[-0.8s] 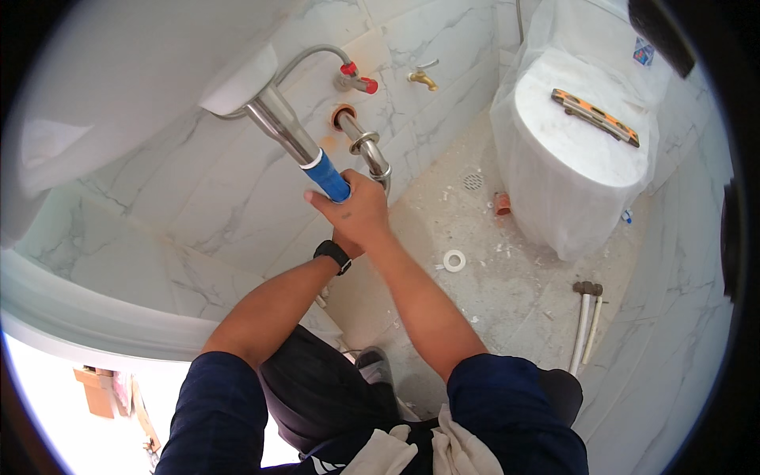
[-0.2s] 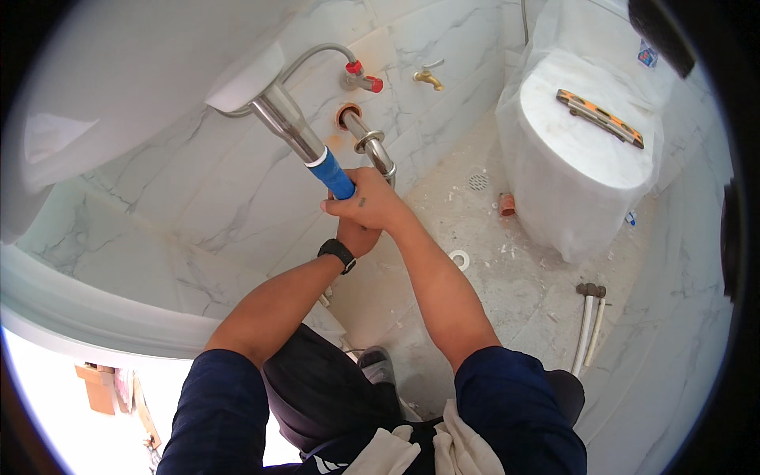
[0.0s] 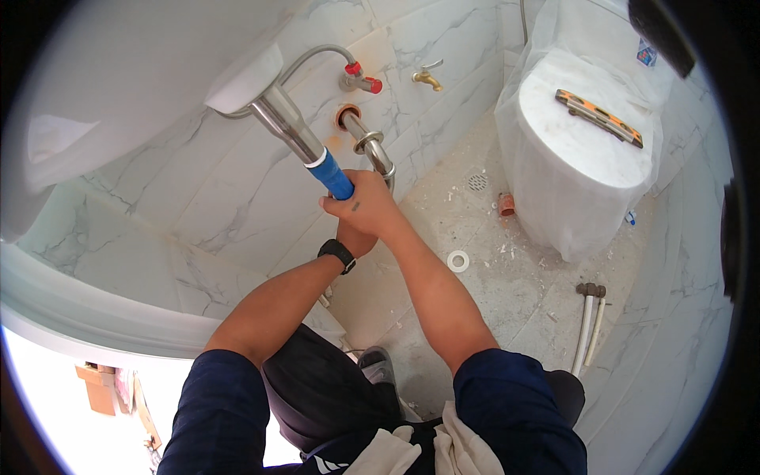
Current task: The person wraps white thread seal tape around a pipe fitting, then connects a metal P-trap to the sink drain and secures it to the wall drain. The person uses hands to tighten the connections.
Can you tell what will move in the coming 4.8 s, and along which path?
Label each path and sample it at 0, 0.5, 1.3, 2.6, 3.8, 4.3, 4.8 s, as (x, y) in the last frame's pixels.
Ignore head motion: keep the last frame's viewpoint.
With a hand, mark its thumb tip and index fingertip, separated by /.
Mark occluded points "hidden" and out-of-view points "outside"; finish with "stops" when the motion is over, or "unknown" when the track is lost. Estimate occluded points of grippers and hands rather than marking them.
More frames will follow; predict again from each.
chrome P-trap pipe: (387, 178) (383, 165) (382, 197) (382, 200) (382, 201) (380, 210) (386, 209)
left hand: (382, 216)/(377, 198) (385, 215)/(377, 195) (388, 212)/(384, 197) (385, 212)/(383, 201) (384, 213)/(379, 201) (374, 213)/(368, 209) (369, 228)/(362, 216)
right hand: (324, 201)/(340, 197) (333, 209)/(346, 190) (378, 184)/(377, 162) (362, 185)/(372, 180) (360, 179)/(373, 175) (355, 174)/(363, 171) (349, 181)/(359, 163)

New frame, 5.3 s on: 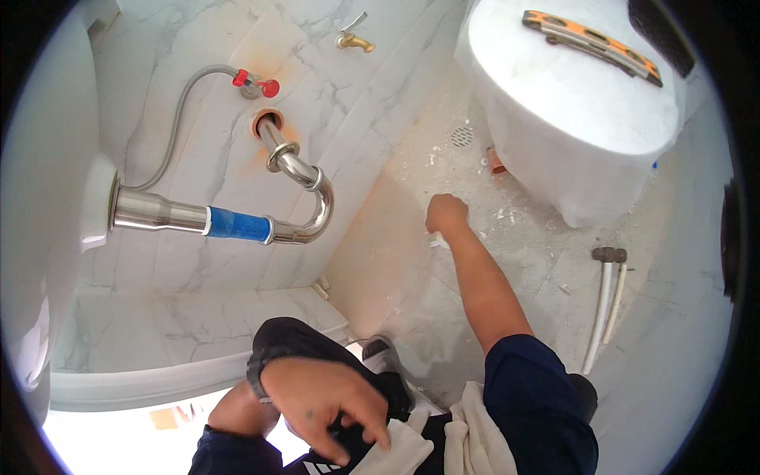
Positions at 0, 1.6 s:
left hand: (349, 459)/(373, 448) outside
right hand: (433, 216)/(436, 209) (572, 92)/(589, 78)

